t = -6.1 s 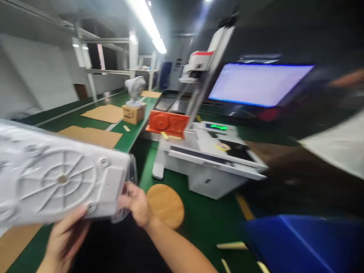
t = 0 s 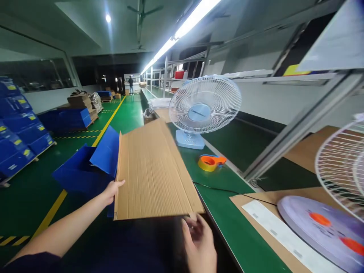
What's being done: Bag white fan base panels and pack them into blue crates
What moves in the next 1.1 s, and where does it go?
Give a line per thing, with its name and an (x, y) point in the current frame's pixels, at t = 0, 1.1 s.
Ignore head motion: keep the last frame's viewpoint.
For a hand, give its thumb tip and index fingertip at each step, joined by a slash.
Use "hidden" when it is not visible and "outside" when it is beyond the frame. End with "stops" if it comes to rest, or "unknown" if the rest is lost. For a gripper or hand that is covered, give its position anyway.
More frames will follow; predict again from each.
brown cardboard sheet: (152, 174) (148, 164)
right hand: (183, 222)/(195, 215) (164, 174)/(168, 180)

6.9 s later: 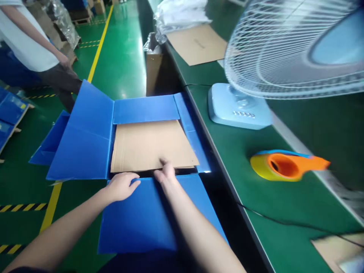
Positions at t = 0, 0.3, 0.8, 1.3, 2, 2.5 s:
brown cardboard sheet: (152, 146) (159, 148) (181, 150) stops
blue crate with flaps: (139, 168) (139, 168) (139, 168) (140, 152) (139, 143) (148, 143)
left hand: (139, 180)/(139, 178) (150, 166)/(153, 156) (143, 169)/(145, 165) (130, 198)/(148, 194) (125, 195)/(128, 193) (100, 158)/(104, 151)
right hand: (159, 158)/(160, 154) (153, 170)/(150, 168) (227, 234)/(234, 230) unknown

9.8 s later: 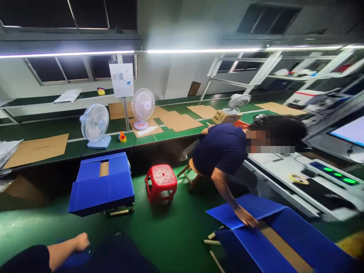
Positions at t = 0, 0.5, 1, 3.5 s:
blue crate with flaps: (104, 184) (104, 184) (108, 185) (104, 202)

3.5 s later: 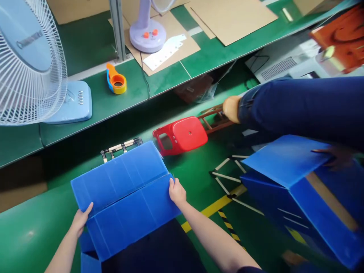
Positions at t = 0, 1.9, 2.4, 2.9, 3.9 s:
blue crate with flaps: (126, 199) (142, 178) (143, 176) (141, 170) (137, 167)
orange and blue tape dispenser: hidden (111, 86) (107, 152) (103, 200) (101, 198)
right hand: (171, 179)/(172, 183) (102, 90)/(117, 87) (109, 158)/(117, 150) (104, 205)/(115, 193) (101, 204)/(114, 193)

